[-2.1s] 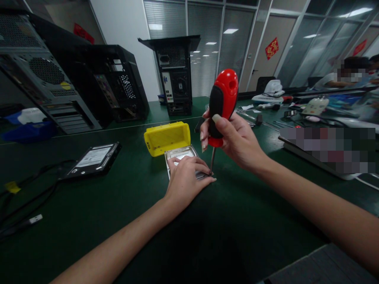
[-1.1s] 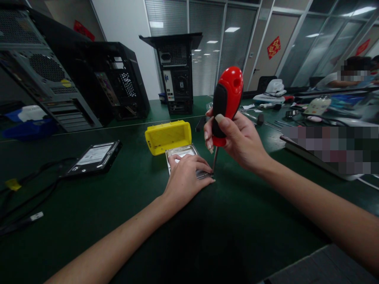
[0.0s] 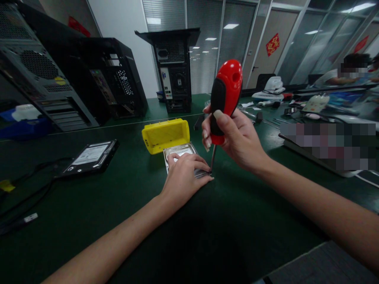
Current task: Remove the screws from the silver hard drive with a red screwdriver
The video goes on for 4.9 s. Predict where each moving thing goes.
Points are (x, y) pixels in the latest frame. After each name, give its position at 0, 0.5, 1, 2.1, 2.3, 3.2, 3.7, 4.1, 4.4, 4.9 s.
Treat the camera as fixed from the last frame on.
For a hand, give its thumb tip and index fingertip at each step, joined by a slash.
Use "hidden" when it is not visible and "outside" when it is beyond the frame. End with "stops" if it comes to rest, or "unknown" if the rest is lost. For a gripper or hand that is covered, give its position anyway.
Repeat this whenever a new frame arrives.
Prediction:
red and black screwdriver: (221, 115) (222, 116) (222, 117) (222, 121) (221, 120) (226, 121) stops
left hand: (213, 177)/(211, 174) (213, 177)/(211, 174) (212, 178)/(210, 173) (212, 180)/(210, 175) (212, 179)/(210, 174) (221, 175)/(210, 175) (218, 176)/(210, 175) (218, 174)/(211, 176) (219, 176)/(211, 175) (216, 178)/(211, 173)
right hand: (218, 116)/(207, 115) (219, 116)/(207, 114) (217, 116)/(207, 113) (216, 117)/(206, 113) (216, 117)/(205, 114) (212, 121)/(211, 118) (215, 119)/(213, 116) stops

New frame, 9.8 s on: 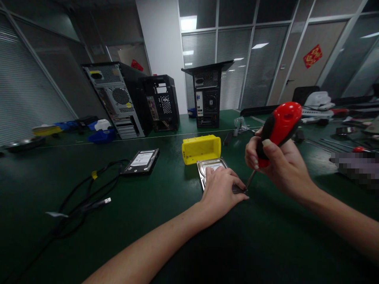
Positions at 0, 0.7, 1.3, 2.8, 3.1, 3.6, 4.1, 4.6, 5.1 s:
right hand: (262, 142)/(256, 138) (261, 144)/(256, 138) (261, 142)/(256, 136) (255, 148)/(256, 142) (263, 141)/(244, 132) (255, 148)/(255, 142) stops

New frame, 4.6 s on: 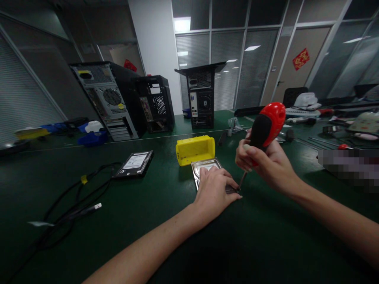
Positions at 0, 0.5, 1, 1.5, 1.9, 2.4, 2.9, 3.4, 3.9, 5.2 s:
right hand: (245, 148)/(245, 142) (244, 149)/(245, 142) (244, 151)/(245, 143) (244, 151)/(245, 142) (262, 136)/(238, 132) (262, 137)/(240, 133) (261, 139)/(241, 134) (256, 140)/(244, 140) (259, 136)/(245, 137) (261, 139)/(244, 138)

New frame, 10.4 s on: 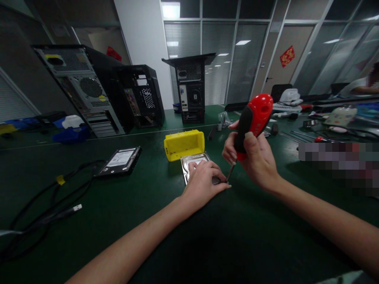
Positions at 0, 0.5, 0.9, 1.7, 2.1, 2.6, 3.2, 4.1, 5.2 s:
right hand: (244, 134)/(231, 128) (245, 134)/(232, 128) (241, 135)/(233, 131) (240, 133)/(232, 128) (241, 133)/(232, 128) (241, 133)/(232, 128) (241, 133)/(233, 128) (242, 134)/(233, 128) (234, 136)/(233, 129)

